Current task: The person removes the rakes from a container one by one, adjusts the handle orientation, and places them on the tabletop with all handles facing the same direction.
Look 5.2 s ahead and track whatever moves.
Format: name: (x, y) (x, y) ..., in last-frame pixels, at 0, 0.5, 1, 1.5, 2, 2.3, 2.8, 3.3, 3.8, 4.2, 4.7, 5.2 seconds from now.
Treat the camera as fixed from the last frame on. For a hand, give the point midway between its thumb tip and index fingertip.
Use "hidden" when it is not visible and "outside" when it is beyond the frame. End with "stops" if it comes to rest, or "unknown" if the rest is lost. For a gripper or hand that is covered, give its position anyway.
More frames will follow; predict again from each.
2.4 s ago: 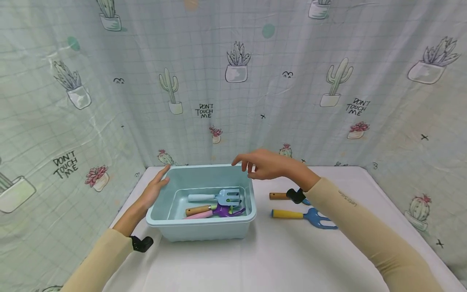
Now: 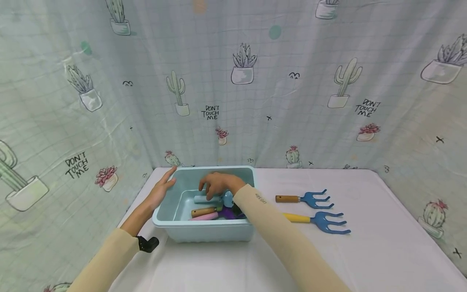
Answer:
light blue hand rake: (220, 199) (220, 199) (220, 199) (219, 199) (217, 198) (215, 195) (215, 195) (215, 196) (213, 195) (212, 194) (211, 189) (212, 184)
right hand: (201, 196) (204, 198) (206, 199) (208, 198) (206, 196) (204, 195) (204, 196) (204, 195) (202, 193) (200, 192) (201, 187) (202, 181)

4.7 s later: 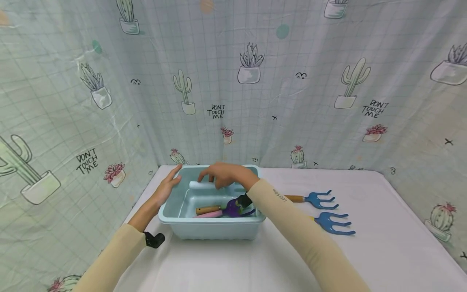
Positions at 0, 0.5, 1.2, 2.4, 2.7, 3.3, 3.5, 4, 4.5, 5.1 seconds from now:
light blue hand rake: (217, 187) (219, 181) (260, 178) (315, 194) (322, 204) (328, 230) (326, 239) (324, 247) (323, 244) (323, 244)
right hand: (207, 185) (208, 179) (244, 176) (296, 192) (304, 200) (308, 227) (306, 237) (303, 244) (303, 242) (300, 242)

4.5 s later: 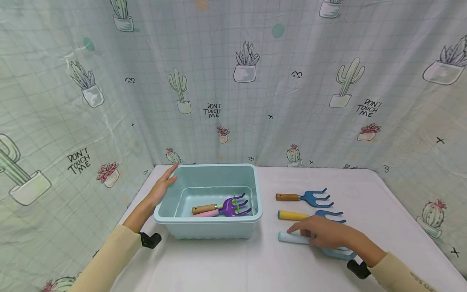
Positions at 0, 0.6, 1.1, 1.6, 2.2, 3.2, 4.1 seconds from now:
right hand: (298, 239) (295, 239) (294, 238) (295, 240) (287, 213) (218, 179) (203, 202)

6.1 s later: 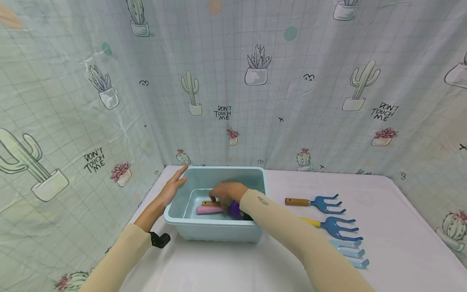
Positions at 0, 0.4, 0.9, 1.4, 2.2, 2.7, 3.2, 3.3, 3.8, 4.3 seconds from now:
purple rake with pink handle: (228, 210) (227, 204) (226, 199) (225, 197) (225, 194) (224, 189) (230, 177) (232, 175) (251, 171) (271, 172)
right hand: (218, 209) (217, 205) (211, 196) (207, 193) (206, 190) (204, 185) (209, 172) (211, 170) (229, 166) (249, 169)

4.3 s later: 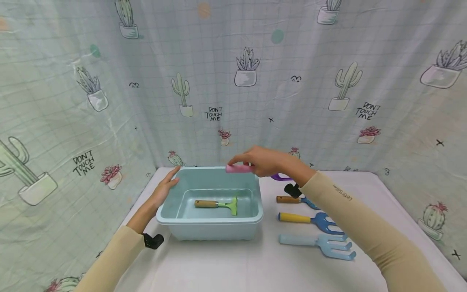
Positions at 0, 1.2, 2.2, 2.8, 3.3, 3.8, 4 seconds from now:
purple rake with pink handle: (260, 171) (316, 176) (353, 186) (372, 196) (375, 207) stops
right hand: (239, 169) (293, 176) (331, 186) (350, 195) (352, 206) stops

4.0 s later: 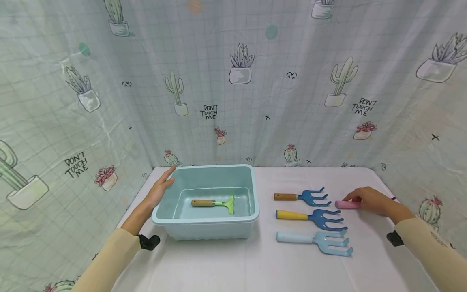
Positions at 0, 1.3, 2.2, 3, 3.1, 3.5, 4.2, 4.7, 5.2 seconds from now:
right hand: (349, 205) (333, 183) (268, 167) (219, 170) (215, 172) (202, 179) (197, 187) (193, 193) (195, 194)

